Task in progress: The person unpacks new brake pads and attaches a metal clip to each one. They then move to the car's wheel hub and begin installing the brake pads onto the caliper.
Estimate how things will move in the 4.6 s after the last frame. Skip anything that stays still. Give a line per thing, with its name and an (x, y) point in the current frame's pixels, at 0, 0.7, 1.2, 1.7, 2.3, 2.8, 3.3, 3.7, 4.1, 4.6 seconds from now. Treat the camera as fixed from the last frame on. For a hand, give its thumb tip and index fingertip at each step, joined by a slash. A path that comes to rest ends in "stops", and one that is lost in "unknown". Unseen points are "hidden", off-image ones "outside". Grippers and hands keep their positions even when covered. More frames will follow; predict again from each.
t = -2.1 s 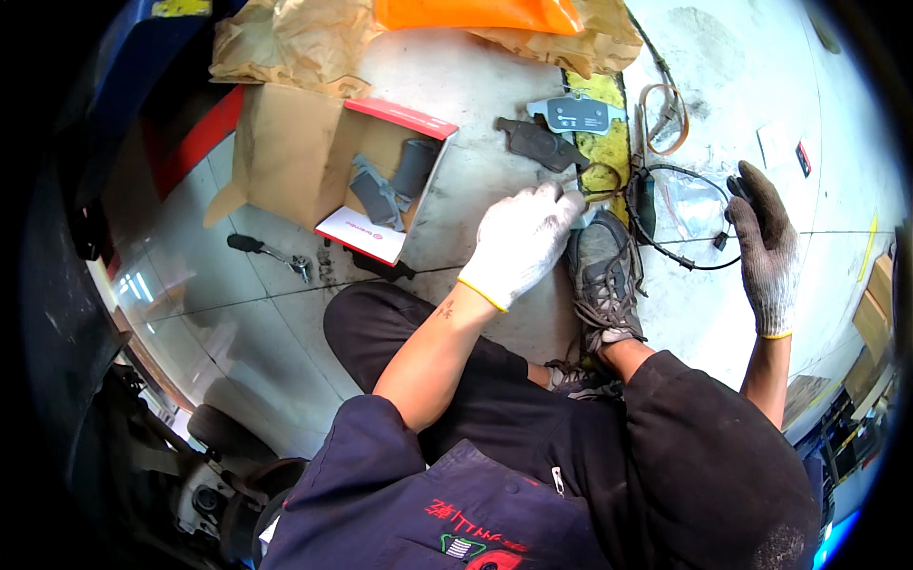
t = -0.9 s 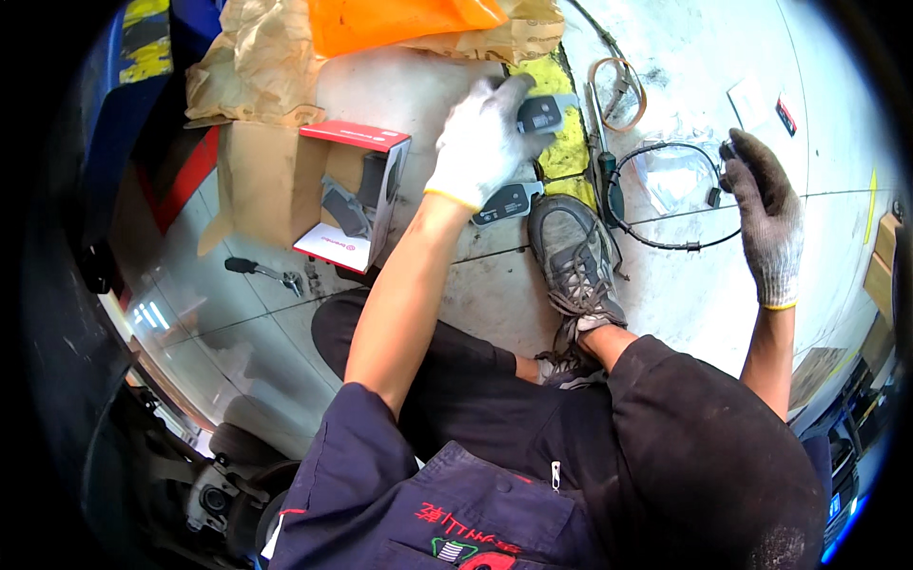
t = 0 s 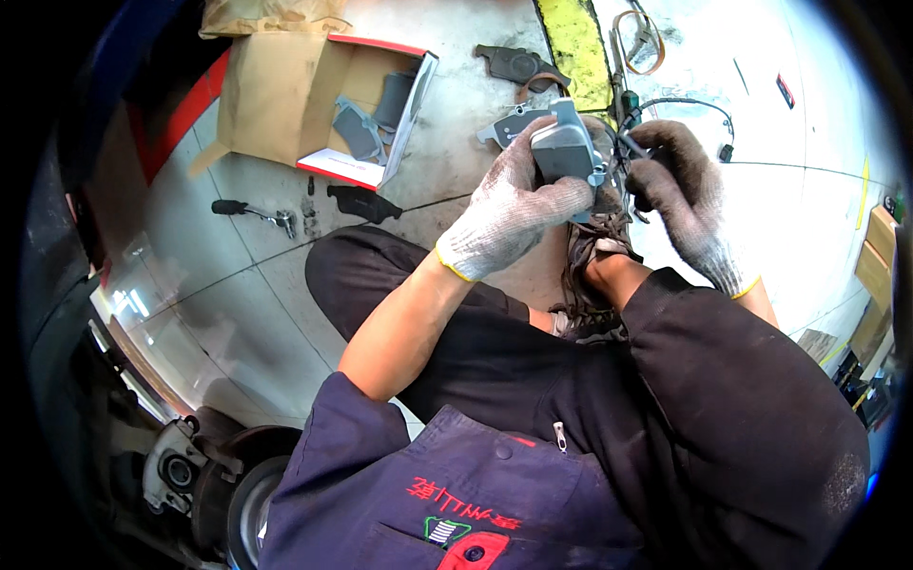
grey new brake pad with spring clip: (566, 150) (566, 130) (579, 138) (593, 168) (594, 176) (592, 164) (577, 154) (570, 130) stops
black brake wear sensor cable: (642, 107) (644, 91) (654, 91) (657, 121) (664, 133) (665, 130) stops
left hand: (583, 186)/(592, 128) (589, 170)/(589, 115) (591, 168)/(592, 131) (620, 202)/(601, 167) (614, 207)/(600, 167) (591, 195)/(620, 153) (595, 199)/(593, 140) (601, 178)/(594, 122) (597, 176)/(575, 117) (600, 181)/(577, 118)
right hand: (641, 165)/(634, 143) (608, 149)/(610, 112) (618, 162)/(605, 120) (624, 202)/(612, 169) (620, 214)/(607, 178) (624, 190)/(622, 151) (610, 192)/(613, 127) stops

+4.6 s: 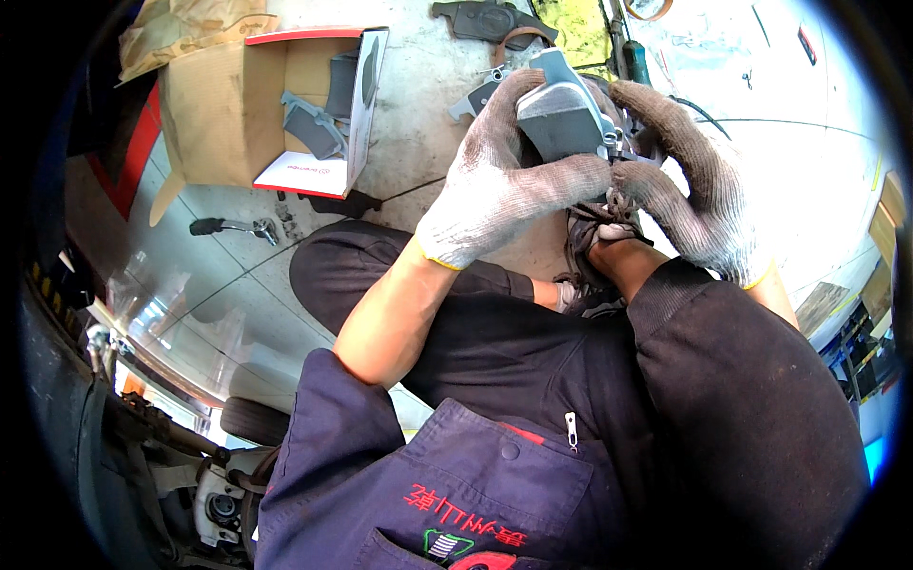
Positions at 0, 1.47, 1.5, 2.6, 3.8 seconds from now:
grey new brake pad with spring clip: (564, 114) (561, 123) (560, 123) (581, 133) (566, 130)
left hand: (603, 176)/(570, 86) (571, 161)/(573, 86) (571, 161)/(572, 87) (578, 150)/(580, 103) (569, 156)/(567, 86)
right hand: (620, 184)/(620, 92) (614, 186)/(608, 96) (614, 185)/(608, 96) (614, 180)/(603, 119) (617, 204)/(605, 113)

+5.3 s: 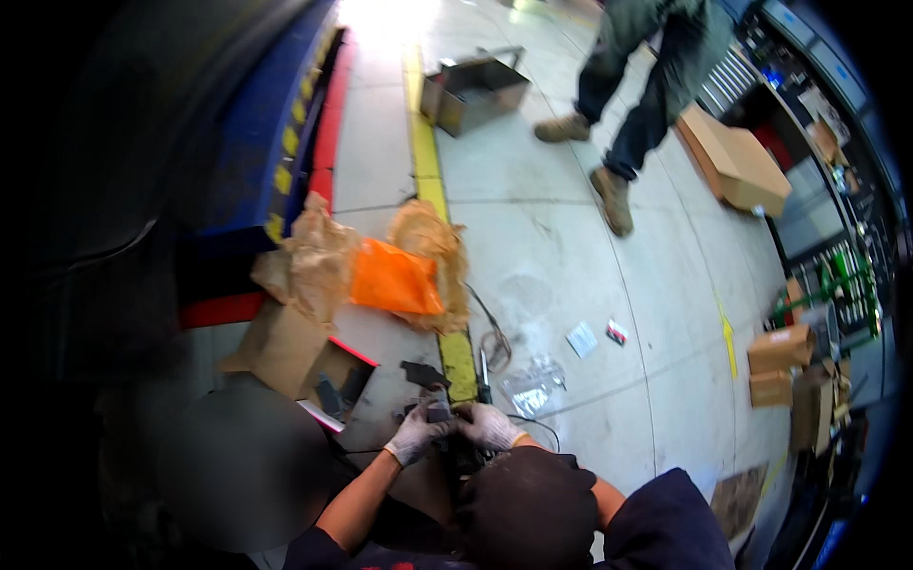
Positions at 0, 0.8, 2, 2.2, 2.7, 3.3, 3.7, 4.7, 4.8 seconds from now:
grey new brake pad with spring clip: (437, 413) (338, 424) hidden hidden hidden hidden outside outside outside
black brake wear sensor cable: (536, 423) (507, 443) hidden hidden hidden hidden hidden outside outside
left hand: (456, 423)/(445, 402) (359, 429)/(335, 396) unknown
right hand: (452, 423)/(456, 412) (460, 372)/(465, 349) (383, 314)/(387, 286) (352, 324)/(351, 301) (301, 375)/(303, 366) outside outside unknown

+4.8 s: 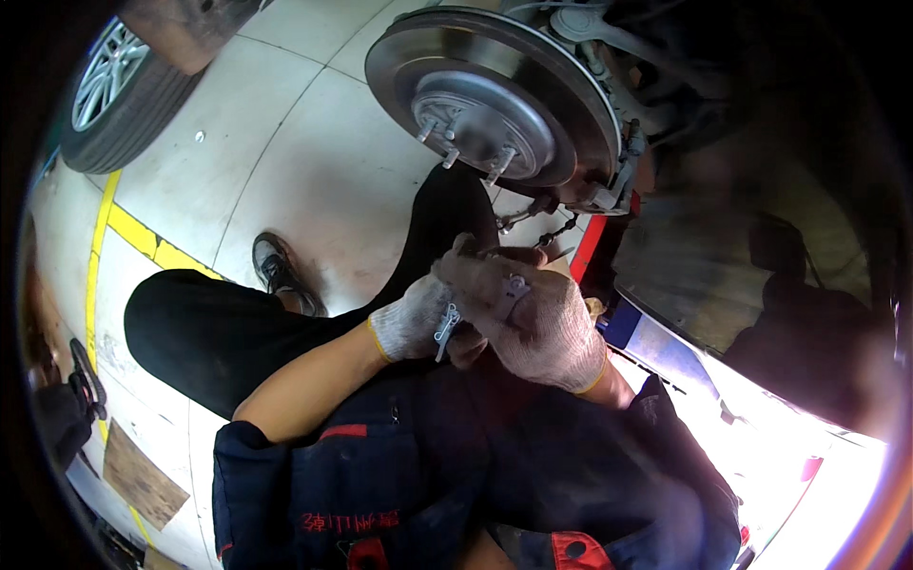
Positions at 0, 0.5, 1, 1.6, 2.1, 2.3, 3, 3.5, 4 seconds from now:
grey new brake pad with spring clip: (448, 326) (456, 363) (153, 241) (274, 242) (401, 310) (412, 335) (411, 323) (370, 280) (420, 270)
black brake wear sensor cable: (535, 214) (532, 286) (398, 221) (475, 256) (385, 173) (374, 191) (385, 182) (534, 217) (488, 236)
left hand: (473, 252)/(512, 271) (500, 343)/(481, 360) (154, 234)/(196, 196) (182, 173)/(315, 135) (396, 269)/(433, 215) (406, 289)/(449, 255) (396, 262)/(457, 228) (332, 200)/(439, 193) (417, 210)/(455, 164)
right hand: (469, 318)/(449, 270) (536, 269)/(527, 255) (501, 254)/(501, 245) (556, 242)/(557, 226) (566, 231)/(580, 157) (564, 227)/(587, 165) (608, 212)/(623, 161) (758, 222)/(775, 205) (590, 233)/(580, 194)

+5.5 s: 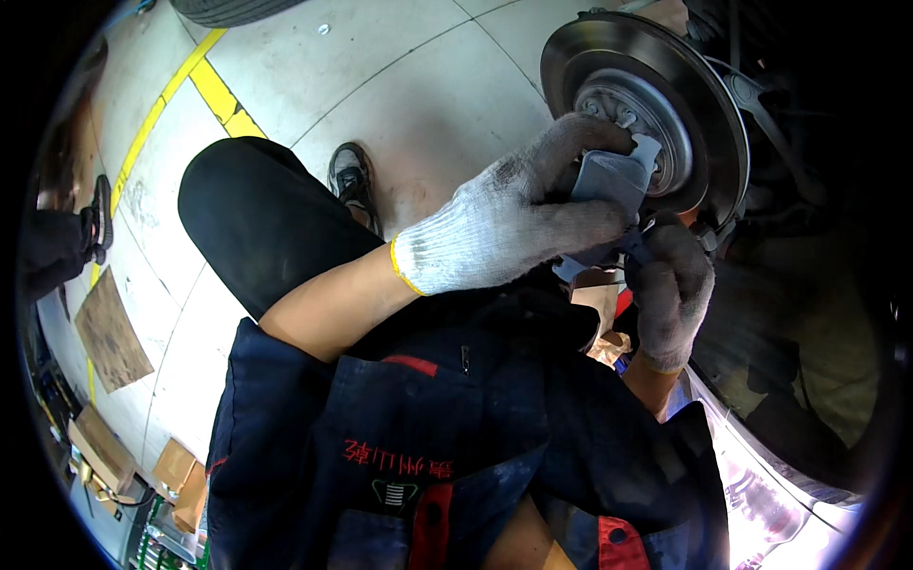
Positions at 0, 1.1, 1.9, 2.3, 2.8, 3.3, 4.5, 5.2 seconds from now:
grey new brake pad with spring clip: (608, 192) (595, 224) (585, 212) (202, 71) (398, 157) (389, 147) (351, 168) (322, 163)
black brake wear sensor cable: (642, 235) (632, 265) (616, 263) (394, 70) (387, 77) (390, 71) (364, 111) (347, 114)
green-handled screwdriver: hidden (666, 281) (652, 253) (559, 263) (567, 320) (505, 213) (383, 175) (381, 131)
left hand: (608, 231)/(619, 154) (596, 301)/(642, 200) (584, 285)/(625, 193) (212, 64)/(207, 22) (407, 165)/(401, 155) (402, 150)/(394, 145) (362, 173)/(357, 170) (342, 164)/(336, 156)
right hand: (635, 273)/(633, 255) (601, 275)/(654, 220) (594, 284)/(655, 202) (581, 207)/(569, 194) (580, 331)/(576, 314) (513, 213)/(508, 218) (379, 178)/(383, 177) (365, 136)/(367, 144)

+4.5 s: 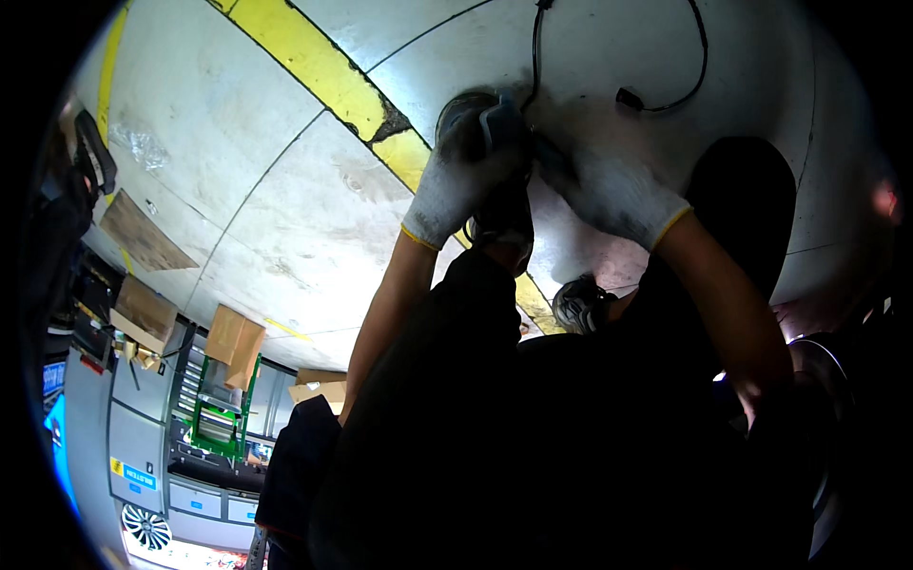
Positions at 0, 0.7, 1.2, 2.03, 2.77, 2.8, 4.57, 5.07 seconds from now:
grey new brake pad with spring clip: (499, 128) (445, 128) (473, 162) (511, 153) (503, 161) (505, 158) (505, 166) (479, 137)
black brake wear sensor cable: (544, 7) (516, 25) (512, 21) outside outside outside hidden outside
green-handled screwdriver: (553, 154) (586, 101) (542, 153) (563, 146) (552, 145) (553, 142) (568, 242) (548, 123)
left hand: (521, 158)/(508, 127) (491, 153)/(475, 112) (509, 189)/(492, 145) (483, 147)/(515, 137) (493, 124)/(500, 129) (495, 125)/(502, 129) (498, 112)/(500, 107) (512, 148)/(494, 127)
right hand: (548, 169)/(549, 145) (554, 112)/(543, 94) (517, 187)/(515, 118) (532, 183)/(555, 146) (515, 159)/(525, 164) (518, 158)/(526, 163) (531, 164)/(527, 145) (519, 158)/(534, 115)

